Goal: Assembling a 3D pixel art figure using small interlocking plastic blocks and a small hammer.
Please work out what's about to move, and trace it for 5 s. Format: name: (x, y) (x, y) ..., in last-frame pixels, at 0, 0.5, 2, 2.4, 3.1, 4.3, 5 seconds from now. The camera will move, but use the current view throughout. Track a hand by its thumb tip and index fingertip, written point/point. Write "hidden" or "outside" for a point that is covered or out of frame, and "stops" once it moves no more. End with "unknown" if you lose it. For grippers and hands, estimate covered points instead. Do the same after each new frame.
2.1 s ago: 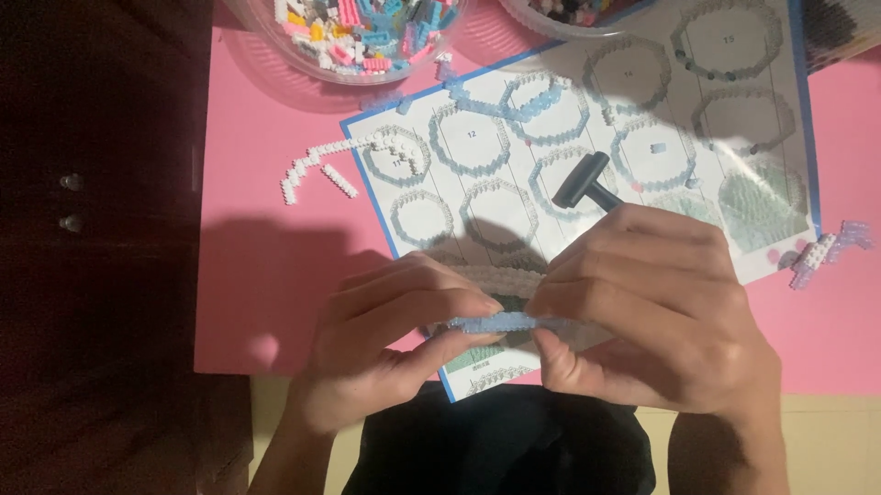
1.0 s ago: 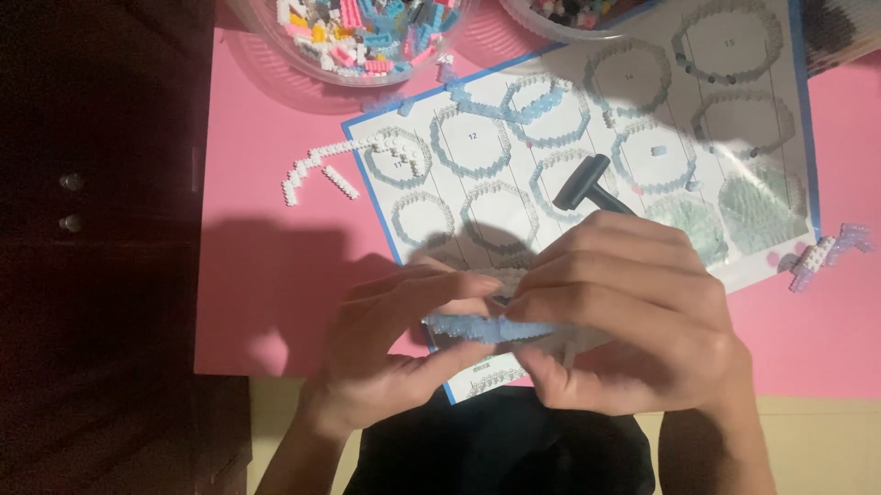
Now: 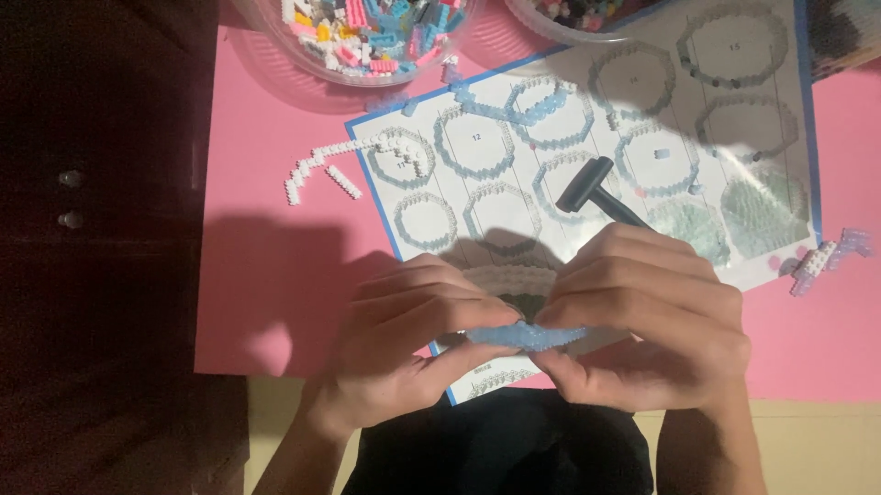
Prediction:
blue and white block ring: (518, 320) (524, 314) (473, 243) stops
small black hammer: (626, 216) (626, 216) (639, 211) (671, 276) (551, 305) (573, 286) (584, 254)
left hand: (523, 353)/(510, 319) (512, 335)/(514, 293) (484, 374)/(487, 259) (483, 363)/(490, 268) (479, 327)/(438, 213) (480, 325)/(424, 206) (481, 328)/(426, 208)
right hand: (522, 347)/(544, 321) (545, 342)/(553, 310) (673, 235)/(689, 227) (734, 285)/(705, 284) (611, 298)/(596, 298) (654, 284)/(645, 291) (671, 246)/(655, 272)

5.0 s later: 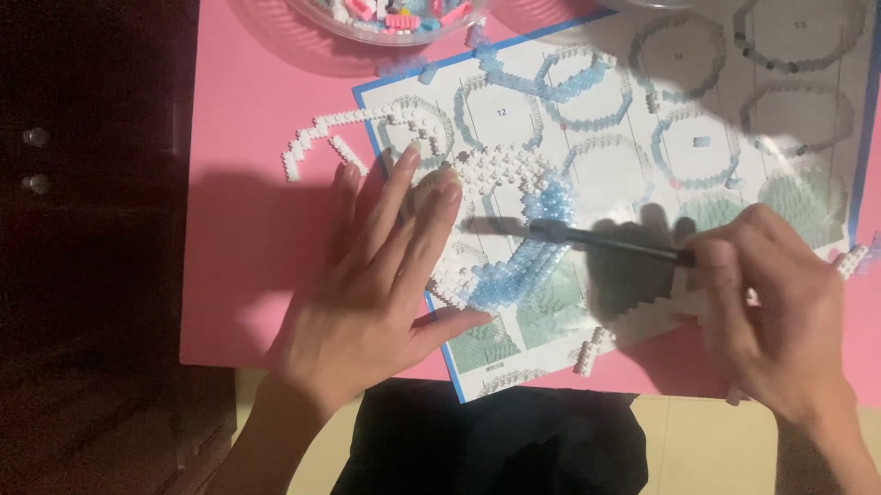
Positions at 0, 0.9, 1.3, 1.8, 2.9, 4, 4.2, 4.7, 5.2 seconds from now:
blue and white block ring: (491, 230) (495, 239) (496, 238) (496, 236) (496, 233) (500, 238) (499, 237) (502, 236) (529, 249)
small black hammer: (613, 245) (694, 228) (648, 245) (660, 257) (652, 231) (587, 216) (646, 162) (642, 163) (689, 192)
left hand: (497, 320)/(452, 189) (501, 334)/(473, 210) (502, 336)/(474, 200) (511, 331)/(467, 192) (512, 336)/(463, 188) (508, 338)/(460, 182) (504, 339)/(487, 216) (513, 339)/(474, 236) (487, 259)/(451, 203)
right hand: (716, 243)/(691, 269) (746, 287)/(737, 276) (733, 298)/(711, 294) (713, 313)/(716, 306) (709, 295)/(708, 281) (658, 265)/(666, 263) (717, 226)/(702, 239) (575, 212)/(625, 177) (535, 210)/(581, 192)

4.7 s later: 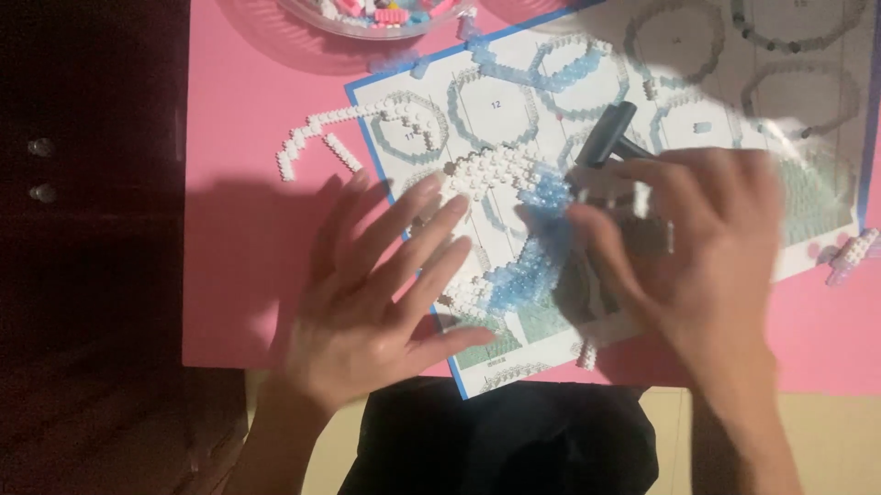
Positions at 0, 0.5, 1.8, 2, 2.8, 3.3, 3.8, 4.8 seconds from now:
blue and white block ring: (496, 232) (521, 245) (577, 380) (577, 379) (574, 376) (582, 371) (586, 375) (586, 361)
small black hammer: (633, 154) (668, 174) stops
left hand: (510, 337)/(466, 234) (478, 257)/(439, 200) (572, 343)/(567, 304) (576, 344)/(571, 302) (549, 338)/(557, 291) (572, 344)/(559, 294) (567, 336)/(565, 286) (551, 363)/(541, 312)
right hand: (570, 206)/(620, 169) (527, 205)/(573, 185) (620, 282)/(597, 266) (613, 275)/(601, 269) (678, 335)/(612, 254) (635, 307)/(610, 285) (656, 332)/(614, 288) (630, 371)/(610, 319)

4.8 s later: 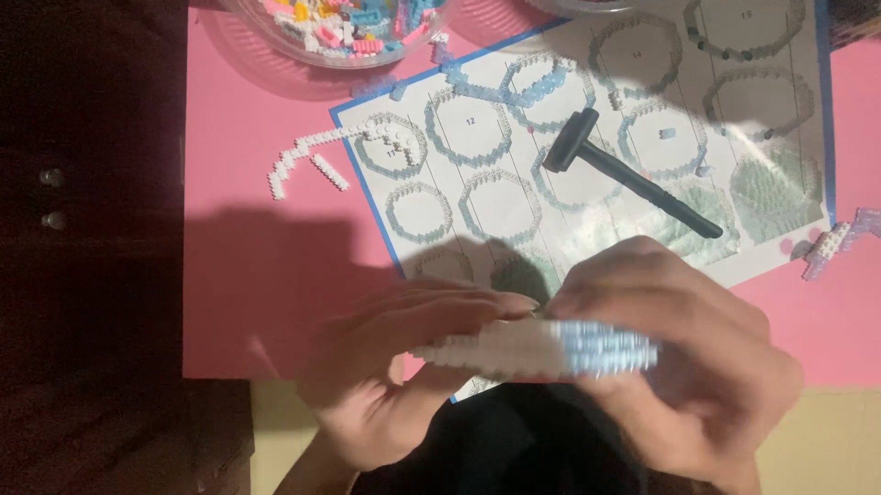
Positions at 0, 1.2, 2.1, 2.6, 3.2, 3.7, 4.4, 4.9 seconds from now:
blue and white block ring: (537, 349) (543, 380) (538, 389) (533, 386) (530, 387) (535, 387) (550, 358) (550, 375)
left hand: (506, 353)/(495, 306) (587, 459)/(548, 373) (577, 457)/(545, 368) (565, 448)/(533, 367) (556, 437)/(531, 368) (557, 428)/(536, 371) (545, 377)/(531, 304) (515, 324)/(545, 293)
right hand: (575, 356)/(561, 311) (584, 429)/(570, 357) (581, 434)/(575, 391) (579, 426)/(559, 396) (575, 424)/(553, 398) (571, 423)/(553, 391) (556, 379)/(569, 327) (613, 335)/(571, 301)

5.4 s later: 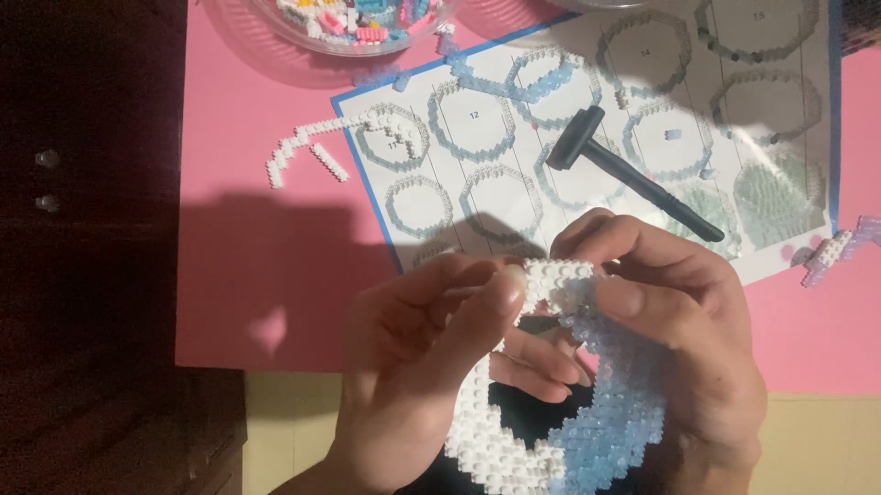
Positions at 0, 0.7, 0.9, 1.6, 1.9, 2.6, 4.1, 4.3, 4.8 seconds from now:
blue and white block ring: (553, 378) (577, 387) (580, 388) (576, 396) (562, 397) (568, 412) (495, 259) (468, 201) (460, 180)
left hand: (510, 284)/(537, 295) (536, 313)/(563, 293) (541, 318)/(571, 294) (577, 456)/(589, 413) (580, 471)/(572, 418) (581, 487)/(579, 431) (521, 334)/(511, 266) (500, 289)/(506, 224) (488, 285)/(484, 189)
right hand: (608, 293)/(580, 271) (648, 296)/(597, 275) (668, 293)/(601, 267) (650, 454)/(634, 421) (622, 451)/(608, 419) (631, 470)/(594, 437) (560, 292)/(565, 290) (584, 245)/(606, 232) (712, 225)/(722, 214)

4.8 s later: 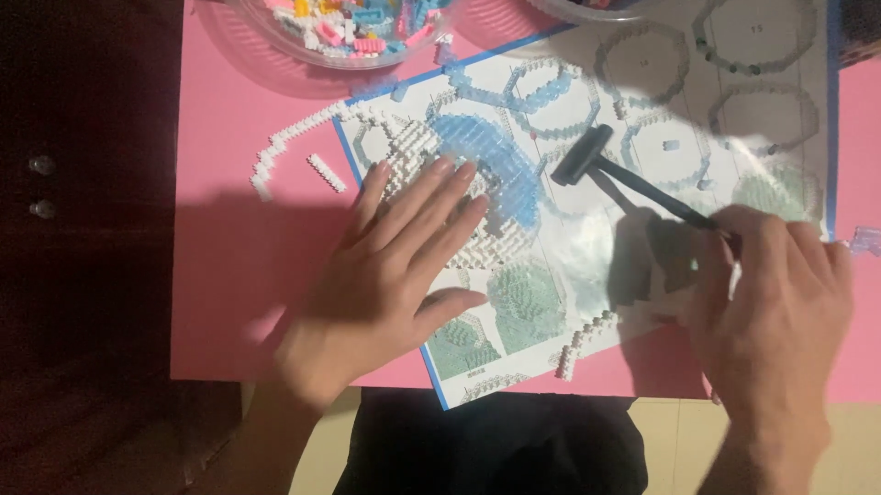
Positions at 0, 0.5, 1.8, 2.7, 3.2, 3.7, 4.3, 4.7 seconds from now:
blue and white block ring: (458, 193) (457, 191) (537, 297) (570, 373) (561, 406) (548, 401) (534, 379) (528, 401)
small black hammer: (644, 188) (620, 281) (718, 209) hidden outside hidden (880, 417) outside
left hand: (487, 297)/(483, 202) (482, 286)/(484, 199) (469, 373)/(493, 300) (565, 469)/(546, 350) (563, 420)/(550, 389) (532, 391)/(542, 394) (554, 383)/(524, 364) (568, 415)/(533, 387)
right hand: (710, 236)/(720, 225) (669, 353)/(663, 339) (753, 309)/(704, 305) (580, 421)/(694, 359) (602, 416)/(750, 400) (553, 464)/(694, 399) (582, 400)/(713, 382) (602, 424)/(741, 409)

